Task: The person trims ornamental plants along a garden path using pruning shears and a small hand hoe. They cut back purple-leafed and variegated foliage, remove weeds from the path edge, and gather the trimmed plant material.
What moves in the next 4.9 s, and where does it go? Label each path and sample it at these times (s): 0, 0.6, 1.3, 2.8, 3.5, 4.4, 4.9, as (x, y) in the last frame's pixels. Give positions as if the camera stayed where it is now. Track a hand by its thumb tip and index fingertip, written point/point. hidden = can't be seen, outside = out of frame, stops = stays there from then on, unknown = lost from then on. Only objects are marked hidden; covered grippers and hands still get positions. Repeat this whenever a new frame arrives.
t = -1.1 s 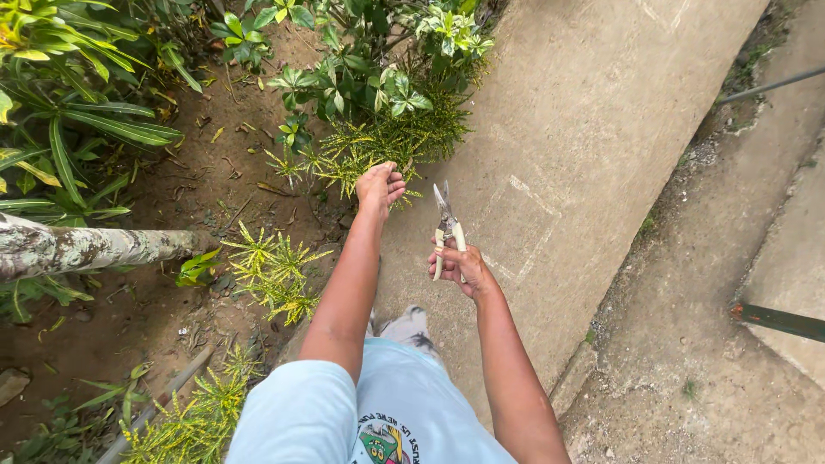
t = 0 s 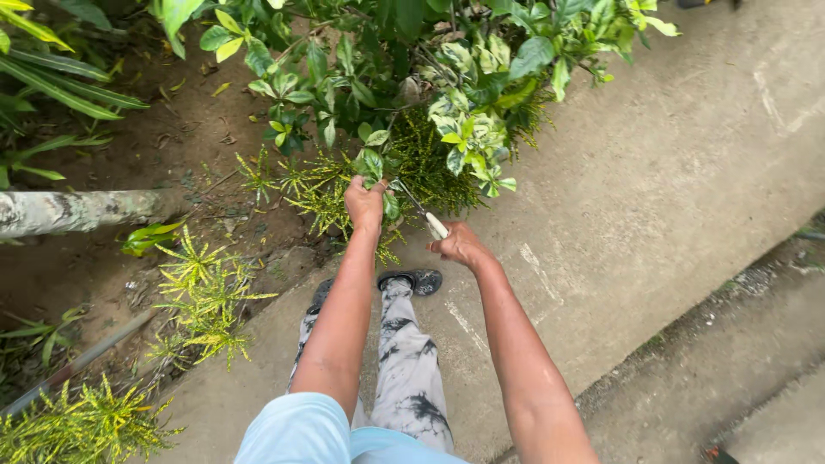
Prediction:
white-handled pruning shears: (427, 217) (412, 206) (546, 190) (754, 109) (816, 38) outside outside
variegated leaf sprig: (374, 170) (383, 192) (537, 152) hidden hidden hidden hidden
left hand: (388, 173)/(379, 168) (385, 188)/(381, 183) (527, 149)/(506, 140) (693, 36)/(689, 32) outside outside outside
right hand: (425, 246)/(430, 232) (414, 225)/(419, 214) (529, 205)/(530, 206) (740, 125)/(723, 128) (806, 47)/(783, 53) outside outside

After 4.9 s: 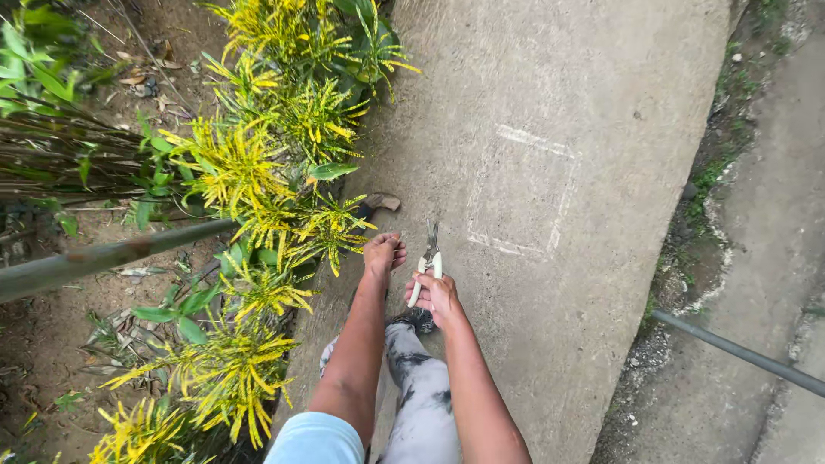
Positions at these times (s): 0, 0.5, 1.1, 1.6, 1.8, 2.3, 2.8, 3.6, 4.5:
white-handled pruning shears: (429, 258) (424, 226) (436, 213) (436, 219) (450, 217) (473, 169) (465, 79) (449, 17) (440, 62)
small hand hoe with wooden handle: (367, 206) (367, 206) (360, 216) (362, 216) (385, 203) (418, 161) (420, 104) (421, 74) (396, 41)
left hand: (400, 226)/(403, 225) (385, 198)/(381, 205) (385, 191)/(364, 208) (389, 200)/(368, 209) (421, 205)/(396, 205) (452, 159)/(428, 162) (457, 113)/(423, 113) (460, 77)/(419, 85) (429, 58)/(397, 53)
right hand: (410, 264)/(406, 267) (407, 227)/(404, 230) (420, 215)/(418, 217) (420, 221)/(420, 223) (434, 221)/(435, 223) (461, 160)/(459, 168) (448, 68)/(450, 75) (444, 20)/(442, 20) (397, 34)/(399, 27)

